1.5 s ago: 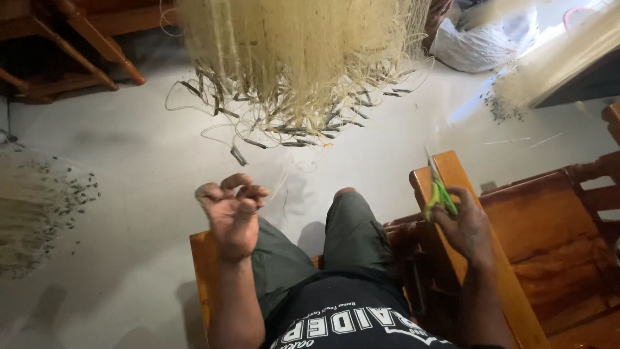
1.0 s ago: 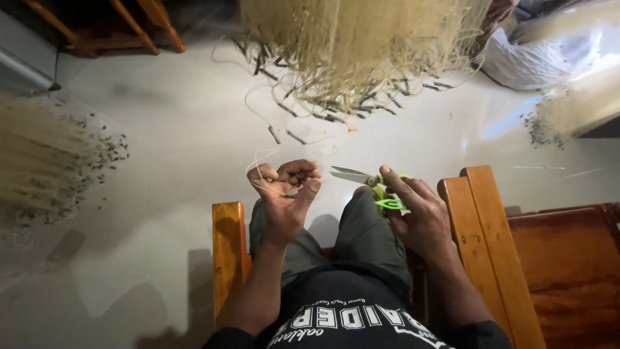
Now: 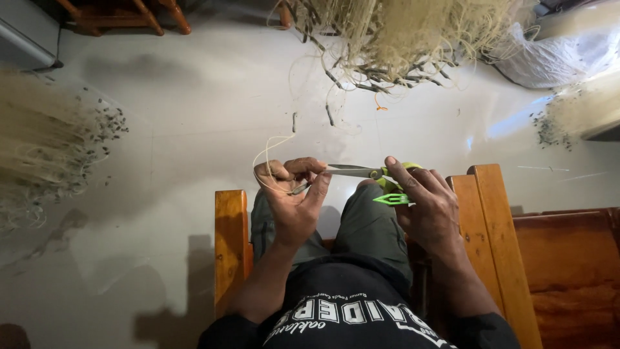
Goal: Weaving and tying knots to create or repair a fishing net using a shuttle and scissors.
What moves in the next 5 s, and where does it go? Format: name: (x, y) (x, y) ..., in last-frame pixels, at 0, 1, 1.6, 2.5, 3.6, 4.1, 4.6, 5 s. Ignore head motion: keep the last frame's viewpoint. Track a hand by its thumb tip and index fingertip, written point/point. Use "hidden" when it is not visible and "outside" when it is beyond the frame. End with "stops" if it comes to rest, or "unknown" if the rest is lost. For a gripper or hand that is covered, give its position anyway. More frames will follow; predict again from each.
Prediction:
green-handled scissors: (376, 174) (372, 178) (372, 182) (365, 183) (477, 185) (482, 213) (487, 217) (487, 217)
green netting shuttle: (401, 200) (395, 200) (394, 203) (386, 205) (490, 199) (497, 217) (507, 181) (349, 166)
fishing net line with sinkers: (298, 186) (297, 195) (284, 178) (295, 182) (313, 187) (279, 187) (292, 177) (311, 175)
left hand: (332, 173)/(288, 173) (328, 179)/(290, 184) (295, 181)/(279, 179) (317, 175)/(292, 178) (322, 189)/(324, 183) (270, 192)/(266, 186) (313, 185)/(284, 183) (348, 185)/(323, 181)
right hand: (397, 188)/(387, 162) (398, 190)/(381, 163) (384, 198)/(379, 165) (378, 203)/(373, 173) (482, 207)/(492, 183) (493, 234)/(493, 219) (485, 176)/(486, 168) (339, 180)/(331, 162)

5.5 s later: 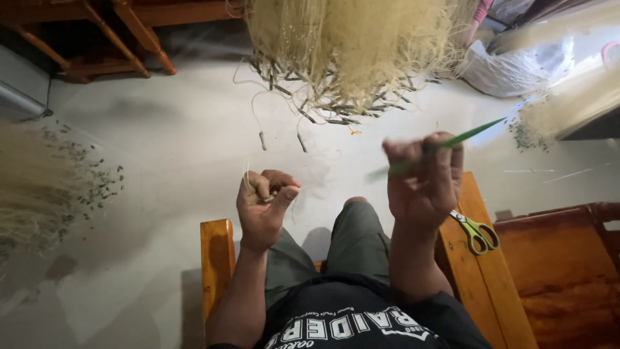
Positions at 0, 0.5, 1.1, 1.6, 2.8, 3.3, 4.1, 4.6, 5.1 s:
green netting shuttle: (441, 146) (484, 185) (504, 209) (399, 197) (349, 195) (349, 198) (351, 206) (350, 188) (316, 271)
fishing net line with sinkers: (268, 196) (271, 205) (268, 206) (273, 206) (289, 217) (289, 219) (289, 219) (286, 214) (292, 200)
left hand: (296, 187)/(267, 202) (294, 201)/(267, 205) (290, 202)/(266, 204) (301, 197)/(272, 207) (301, 210)/(283, 219) (301, 210)/(285, 222) (305, 214)/(285, 229) (307, 209)/(282, 215) (311, 192)/(290, 201)
right hand: (444, 152)/(437, 137) (511, 192)/(493, 171) (537, 254)/(544, 204) (368, 202)/(377, 179) (321, 201)/(321, 199) (321, 205)/(320, 201) (321, 214)/(324, 204) (325, 196)/(326, 180) (309, 268)/(307, 273)

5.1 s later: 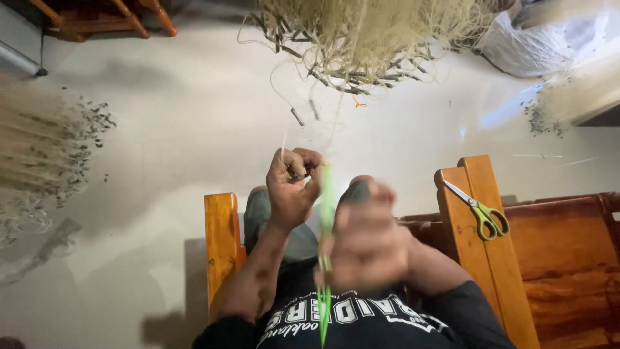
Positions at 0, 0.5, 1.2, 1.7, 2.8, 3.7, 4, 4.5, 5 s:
green netting shuttle: (325, 254) (336, 204) (502, 202) (489, 180) (370, 165) (344, 178) (358, 188) (395, 189) (342, 184)
fishing net line with sinkers: (300, 176) (293, 183) (284, 179) (256, 177) (290, 183) (295, 186) (295, 184) (285, 177) (295, 178)
left hand: (321, 169)/(298, 177) (310, 176)/(290, 182) (303, 171)/(284, 180) (273, 166)/(252, 176) (311, 173)/(285, 185) (320, 176)/(294, 189) (316, 173)/(293, 188) (308, 163)/(283, 177) (317, 170)/(290, 178)
right hand: (318, 251)/(316, 255) (341, 213)/(337, 207) (541, 240)/(538, 208) (519, 200)/(534, 189) (349, 167)/(343, 158) (344, 180)/(339, 156) (359, 193)/(341, 178) (384, 195)/(377, 180) (331, 187)/(335, 197)

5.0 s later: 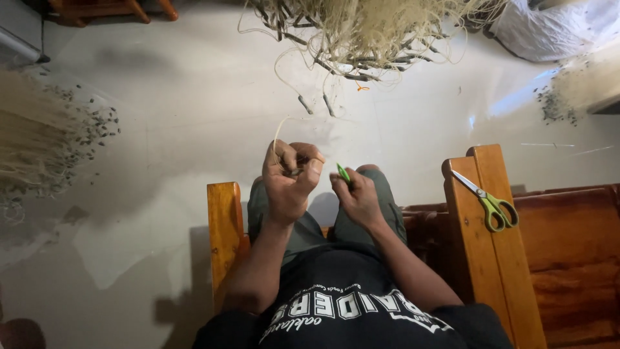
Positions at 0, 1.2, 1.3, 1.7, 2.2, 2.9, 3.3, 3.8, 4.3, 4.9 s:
green netting shuttle: (345, 175) (352, 146) (352, 145) (333, 154) (422, 225) (414, 210) (329, 210) (355, 149) (312, 192) (341, 174)
fishing net line with sinkers: (295, 170) (270, 169) (273, 172) (280, 169) (294, 160) (286, 158) (273, 153) (281, 160) (300, 171) (289, 170)
left hand: (318, 161)/(291, 170) (297, 178)/(266, 158) (299, 180)/(268, 159) (277, 175)/(284, 160) (301, 174)/(291, 154) (319, 148)/(285, 163) (296, 140)/(274, 151) (288, 159)/(283, 159) (274, 171)/(302, 160) (310, 160)/(287, 165)
right hand: (333, 179)/(338, 188) (328, 147)/(329, 139) (328, 146)/(330, 139) (323, 167)/(326, 146) (426, 247)/(409, 220) (369, 212)/(360, 207) (323, 231)/(322, 207) (325, 151)/(328, 139) (297, 207)/(309, 210) (325, 184)/(319, 172)

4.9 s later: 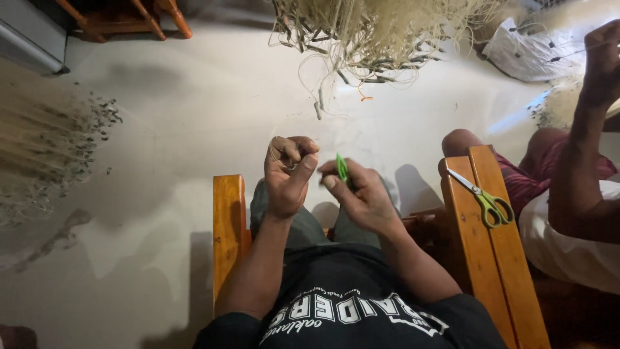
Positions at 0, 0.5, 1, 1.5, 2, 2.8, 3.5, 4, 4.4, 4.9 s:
green netting shuttle: (342, 170) (365, 170) (322, 154) (317, 148) (446, 237) outside (291, 163) (319, 161) (348, 192) (374, 220)
fishing net line with sinkers: (294, 166) (289, 165) (258, 163) (270, 177) (267, 180) (236, 186) (237, 195) (276, 171) (263, 166) (263, 172)
left hand: (314, 156)/(292, 161) (315, 154)/(285, 163) (260, 154)/(250, 157) (273, 171)/(262, 174) (275, 173)/(266, 176) (274, 159)/(228, 175) (264, 197)/(224, 175) (268, 163)/(276, 165) (283, 157)/(261, 162) (292, 157)/(263, 163)
right hand: (327, 178)/(322, 168) (339, 170)/(328, 169) (326, 154)/(314, 139) (323, 151)/(319, 152) (470, 260)/(443, 222) outside (286, 165)/(278, 153) (320, 161)/(320, 142) (416, 173)/(408, 140) (348, 212)/(339, 203)

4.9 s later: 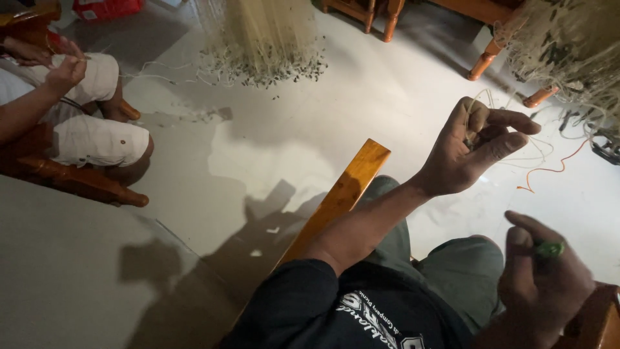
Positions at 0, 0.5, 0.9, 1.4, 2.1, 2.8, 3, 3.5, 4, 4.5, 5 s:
green netting shuttle: (547, 250) (492, 237) (471, 234) (437, 224) (435, 222) (461, 261) (474, 269) (589, 150) (533, 124) outside (507, 226)
fishing net line with sinkers: (473, 140) (472, 141) (470, 143) (438, 141) (445, 145) (450, 151) (458, 151) (450, 127) (477, 130) (471, 131) (476, 135)
left hand: (517, 141)/(479, 132) (518, 147)/(476, 137) (508, 151)/(467, 139) (470, 140)/(439, 132) (472, 143)/(442, 136) (495, 160)/(451, 145) (510, 167)/(460, 145) (480, 111)/(440, 120) (509, 132)/(465, 134) (526, 138)/(479, 125) (521, 137)/(480, 130)
right hand: (522, 226)/(513, 214) (476, 225)/(468, 212) (456, 225)/(454, 211) (425, 219)/(424, 200) (427, 215)/(424, 200) (443, 238)/(436, 227) (464, 255)/(463, 224) (549, 135)/(555, 126) (522, 127)/(549, 105) outside (488, 205)/(483, 195)

